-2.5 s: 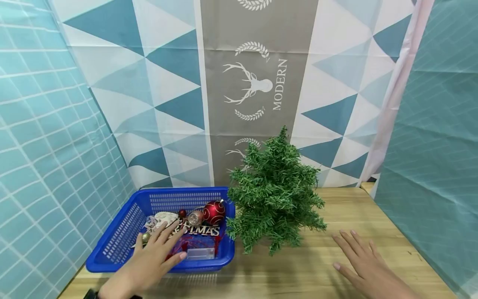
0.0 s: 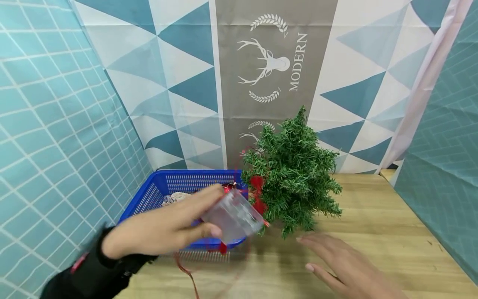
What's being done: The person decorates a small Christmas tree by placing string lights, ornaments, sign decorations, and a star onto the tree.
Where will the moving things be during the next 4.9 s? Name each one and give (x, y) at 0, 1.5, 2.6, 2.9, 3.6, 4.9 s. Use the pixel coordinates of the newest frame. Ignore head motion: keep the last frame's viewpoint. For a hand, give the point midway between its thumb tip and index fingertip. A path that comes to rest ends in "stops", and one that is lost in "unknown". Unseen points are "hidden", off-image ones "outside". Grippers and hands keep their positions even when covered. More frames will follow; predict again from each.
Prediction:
red pom-pom string lights with battery box: (239, 212) (288, 279) (286, 284) (287, 282) (288, 273) (264, 273)
left hand: (223, 227) (260, 277) (273, 281) (268, 287) (261, 260) (199, 224)
right hand: (297, 255) (306, 279) (287, 279) (294, 269) (305, 259) (287, 261)

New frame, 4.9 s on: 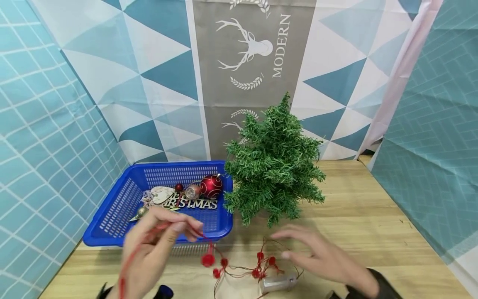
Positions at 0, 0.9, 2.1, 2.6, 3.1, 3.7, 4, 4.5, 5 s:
red pom-pom string lights with battery box: (250, 268) (278, 253) (300, 267) (301, 265) stops
small green Christmas tree: (275, 165) (275, 165) (275, 165) (275, 165) (273, 164) (276, 171) (272, 173) (265, 173) (256, 172)
left hand: (179, 224) (189, 186) (225, 162) (224, 163) (283, 217) (265, 221) (253, 222) (236, 215) (225, 212)
right hand: (273, 252) (298, 228) (313, 223) (316, 211) (317, 203) (318, 193) (318, 194) (309, 214) unknown

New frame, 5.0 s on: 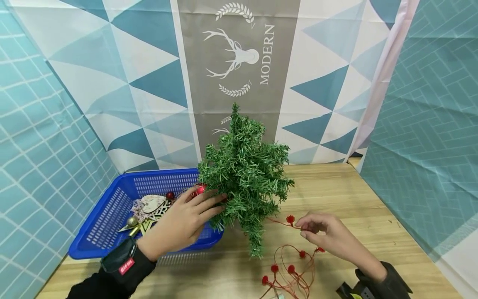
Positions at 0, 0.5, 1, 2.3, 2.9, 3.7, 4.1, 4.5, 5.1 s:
red pom-pom string lights with battery box: (292, 267) (293, 267) (290, 267) (292, 265) (289, 263) (290, 240) (279, 242) (293, 264) (301, 239)
left hand: (214, 219) (274, 218) (247, 232) (227, 219) (221, 220) (219, 221) (261, 259) (291, 205) (259, 225)

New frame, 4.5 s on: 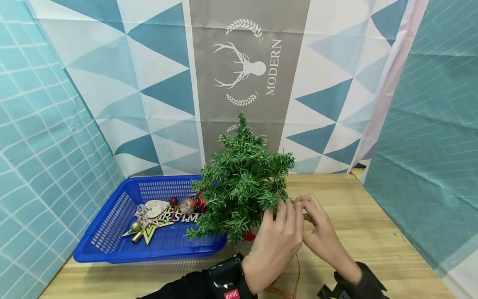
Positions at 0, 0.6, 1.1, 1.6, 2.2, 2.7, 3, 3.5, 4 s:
red pom-pom string lights with battery box: (296, 274) (305, 248) (317, 230) (296, 215) (293, 239) (290, 255) (299, 252) (308, 244) (288, 261)
left hand: (295, 213) (264, 232) (234, 234) (224, 231) (220, 229) (277, 208) (268, 209) (259, 214) (260, 212)
right hand: (288, 217) (301, 229) (307, 210) (293, 190) (291, 228) (290, 248) (308, 250) (344, 268) (322, 257)

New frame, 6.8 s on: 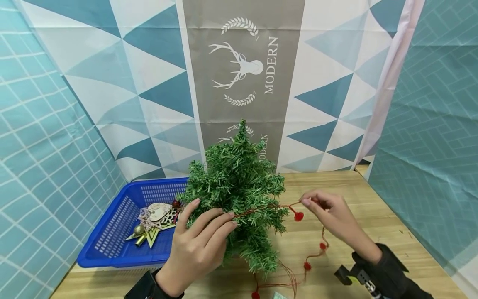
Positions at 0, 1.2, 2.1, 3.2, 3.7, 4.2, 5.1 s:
red pom-pom string lights with battery box: (299, 216) (294, 220) (299, 240) (309, 239) (297, 242) (300, 246) (306, 241)
left hand: (225, 237) (235, 230) (232, 223) (230, 229) (237, 236) (275, 225) (248, 264)
right hand: (300, 203) (298, 184) (287, 217) (306, 193) (281, 222) (286, 228) (286, 202)

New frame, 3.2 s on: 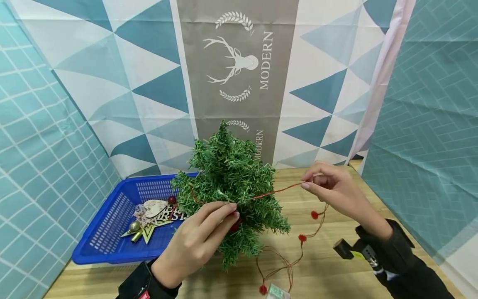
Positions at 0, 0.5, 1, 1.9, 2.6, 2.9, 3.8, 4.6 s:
red pom-pom string lights with battery box: (303, 233) (291, 236) (294, 240) (300, 234) (297, 231) (303, 233) (319, 201) (298, 185)
small green Christmas tree: (230, 190) (229, 192) (224, 190) (226, 195) (231, 190) (244, 179) (239, 183) (250, 183)
left hand: (225, 224) (232, 231) (270, 220) (243, 258) (266, 240) (249, 236) (294, 214) (267, 246)
right hand: (300, 188) (276, 217) (281, 223) (281, 197) (295, 213) (309, 218) (313, 174) (302, 154)

